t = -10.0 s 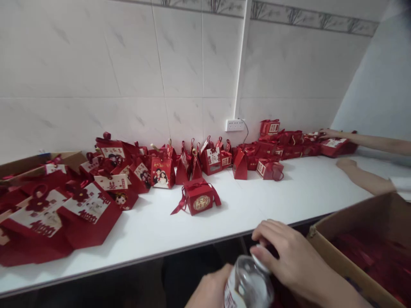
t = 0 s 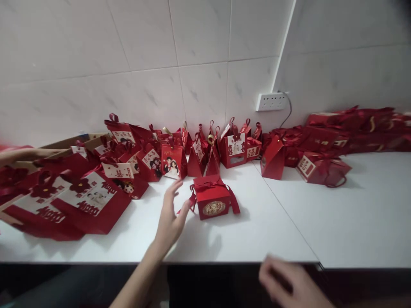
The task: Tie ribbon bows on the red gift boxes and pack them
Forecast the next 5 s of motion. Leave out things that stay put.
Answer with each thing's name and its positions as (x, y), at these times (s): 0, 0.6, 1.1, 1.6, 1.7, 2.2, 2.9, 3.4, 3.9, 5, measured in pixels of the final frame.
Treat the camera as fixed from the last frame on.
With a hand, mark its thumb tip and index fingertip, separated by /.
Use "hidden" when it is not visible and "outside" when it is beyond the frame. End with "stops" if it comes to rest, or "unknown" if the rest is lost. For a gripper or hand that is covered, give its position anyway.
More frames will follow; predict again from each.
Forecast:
red gift box with gold emblem and red ribbon: (212, 198) (203, 207) outside (210, 304) (207, 285) (214, 229) (215, 231) (215, 238) stops
left hand: (189, 201)/(185, 184) (177, 196)/(175, 212) (175, 261)/(167, 262) (163, 283)/(157, 286) (155, 283)/(141, 287) (181, 241)/(172, 243) (188, 222)/(182, 224) (191, 228)/(181, 232) (192, 231)/(192, 229) (214, 204)/(208, 204)
right hand: (256, 246)/(255, 255) (222, 201)/(236, 215) (206, 243)/(227, 254) (232, 234)/(243, 237) (236, 224)/(251, 226) (234, 217)/(245, 226) (237, 224)/(248, 235) (220, 219)/(218, 223) (214, 212)/(210, 208) (211, 218)/(208, 223)

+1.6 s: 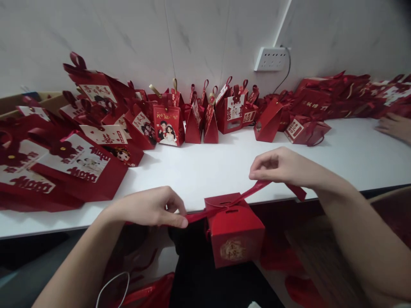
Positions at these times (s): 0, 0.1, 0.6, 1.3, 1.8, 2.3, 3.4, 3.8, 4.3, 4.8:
red gift box with gold emblem and red ribbon: (233, 229) (234, 216) (225, 180) (226, 182) (233, 184) (228, 185) (226, 187) (224, 187) stops
left hand: (186, 225)/(180, 229) (182, 224)/(168, 231) (196, 193)/(184, 197) (202, 176)/(193, 181) (208, 179)/(196, 185) (207, 183)/(205, 182) (226, 158)/(219, 160) (212, 166)/(213, 168) (220, 165)/(221, 178) (213, 164)/(216, 178)
right hand: (247, 179)/(253, 182) (256, 168)/(265, 171) (244, 168)/(250, 177) (246, 174)/(252, 183) (237, 168)/(234, 173) (225, 166)/(220, 164) (222, 171)/(220, 176) (222, 166)/(219, 167) (222, 165)/(221, 168) (224, 167)/(224, 165)

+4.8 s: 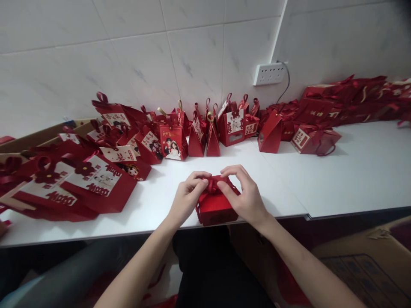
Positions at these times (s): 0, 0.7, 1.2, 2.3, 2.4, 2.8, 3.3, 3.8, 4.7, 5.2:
red gift box with gold emblem and red ribbon: (216, 202) (185, 206) (187, 200) (198, 197) (196, 197) (193, 197) (192, 199) (198, 198) stops
left hand: (208, 180)/(211, 194) (180, 186)/(186, 200) (178, 193)/(182, 195) (178, 198)/(178, 207) (176, 199)/(177, 208) (173, 200)/(173, 209) (179, 205)/(177, 213) (181, 210)/(191, 199) (180, 210)/(198, 191) (183, 210)/(198, 190)
right hand: (218, 183)/(218, 181) (189, 198)/(185, 193) (197, 194)/(191, 195) (213, 196)/(207, 196) (212, 196)/(207, 197) (211, 201)/(208, 203) (184, 191)/(187, 194) (218, 179)/(220, 187) (205, 169)/(208, 165) (204, 194)/(205, 200)

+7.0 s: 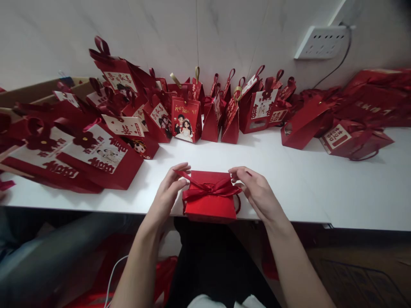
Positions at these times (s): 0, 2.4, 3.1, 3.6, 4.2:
red gift box with gold emblem and red ribbon: (210, 197) (204, 198) (223, 202) stops
left hand: (186, 178)/(189, 171) (185, 158)/(191, 166) (175, 195)/(178, 193) (206, 186)/(197, 200) (205, 189)/(199, 202)
right hand: (237, 170)/(230, 176) outside/(222, 307) (243, 203)/(245, 188) (241, 181)/(248, 196) (243, 184)/(250, 200)

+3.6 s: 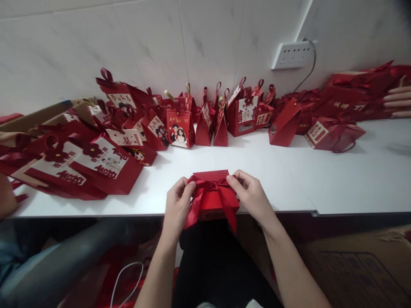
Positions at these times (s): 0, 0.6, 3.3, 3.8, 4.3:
red gift box with gold emblem and red ribbon: (213, 194) (214, 195) (230, 192) (236, 193) (261, 193)
left hand: (196, 182)/(190, 195) (195, 184)/(192, 196) (212, 178)/(207, 190) (222, 177)/(214, 188) (242, 183)/(243, 186)

